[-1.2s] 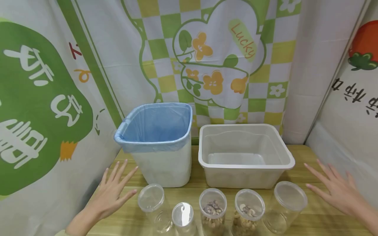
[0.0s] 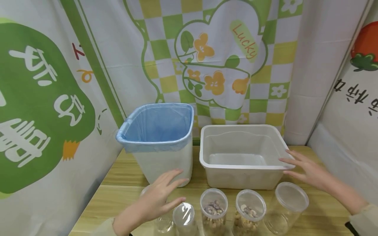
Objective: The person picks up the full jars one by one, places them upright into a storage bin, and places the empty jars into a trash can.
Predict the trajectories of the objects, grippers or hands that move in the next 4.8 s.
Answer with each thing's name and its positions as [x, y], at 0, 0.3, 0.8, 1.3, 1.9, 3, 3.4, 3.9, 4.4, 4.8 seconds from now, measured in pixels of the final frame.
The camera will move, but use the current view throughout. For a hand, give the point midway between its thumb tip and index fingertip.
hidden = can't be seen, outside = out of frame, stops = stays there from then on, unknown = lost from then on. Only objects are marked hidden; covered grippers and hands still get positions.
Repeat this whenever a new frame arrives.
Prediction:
clear jar of mixed nuts: [214, 216] [214, 216] [214, 216] [214, 215] [214, 205] [219, 146] [220, 136] [220, 141] [221, 148] [220, 153]
left hand: [182, 187] [197, 195] [210, 206] [213, 206] [212, 190] [217, 125] [219, 117] [220, 124] [221, 136] [220, 142]

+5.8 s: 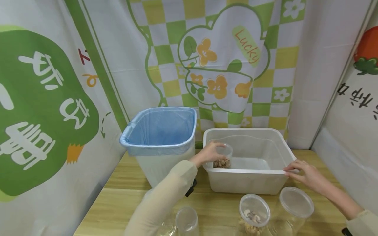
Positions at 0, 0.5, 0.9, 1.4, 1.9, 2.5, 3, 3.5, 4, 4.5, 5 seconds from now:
clear jar of cashews: [253, 220] [253, 220] [253, 220] [253, 220] [253, 220] [253, 220] [252, 219] [252, 220] [253, 215] [255, 204] [254, 183]
left hand: [220, 151] [222, 151] [233, 162] [244, 182] [250, 196] [251, 207] [252, 213] [251, 213] [252, 205] [253, 191] [251, 167]

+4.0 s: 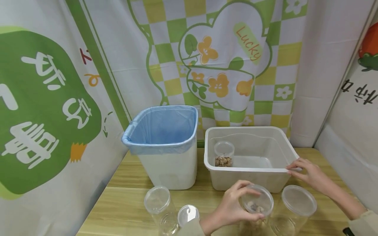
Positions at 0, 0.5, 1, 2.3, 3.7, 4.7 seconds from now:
clear jar of cashews: [255, 213] [256, 203] [255, 182] [255, 136] [250, 155] [249, 159]
left hand: [254, 203] [254, 189] [253, 166] [254, 119] [250, 144] [249, 151]

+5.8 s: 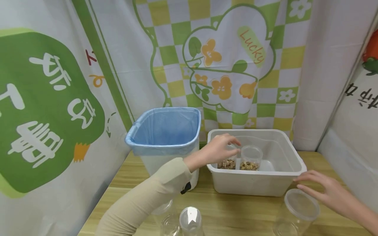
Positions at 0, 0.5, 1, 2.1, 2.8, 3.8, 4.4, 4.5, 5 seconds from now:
large empty clear jar: [295, 216] [295, 216] [295, 216] [294, 214] [286, 209] [259, 181] [247, 159] [244, 154] [233, 127]
left hand: [234, 148] [202, 148] [164, 148] [140, 147] stops
right hand: [288, 184] [292, 193] [295, 195] [289, 203] [283, 197] [266, 168] [258, 143] [257, 138] [248, 110]

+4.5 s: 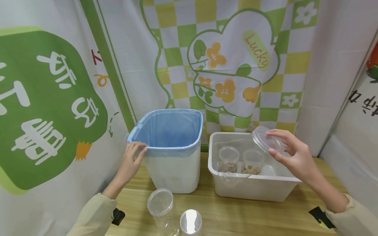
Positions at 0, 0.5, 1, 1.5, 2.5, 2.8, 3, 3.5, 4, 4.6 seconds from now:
large empty clear jar: [248, 157] [238, 130] [224, 112] [200, 111] [180, 132] [170, 140] [162, 146] hidden hidden hidden
right hand: [261, 141] [253, 114] [234, 93] [205, 93] [174, 119] [175, 125] [178, 132] [184, 151] [183, 172] [185, 194]

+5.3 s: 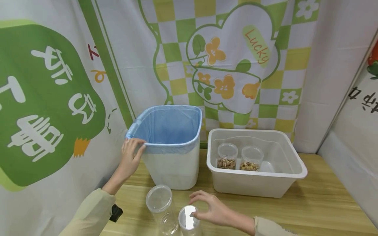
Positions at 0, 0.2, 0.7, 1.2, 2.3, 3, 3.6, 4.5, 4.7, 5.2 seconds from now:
slim empty clear jar: [190, 225] [190, 225] [190, 225] [190, 224] [193, 211] [197, 190] [201, 173] [194, 139] [189, 129] [185, 119]
right hand: [185, 207] [185, 210] [185, 218] [185, 220] [188, 200] [194, 180] [198, 163] [194, 125] [189, 115] [179, 109]

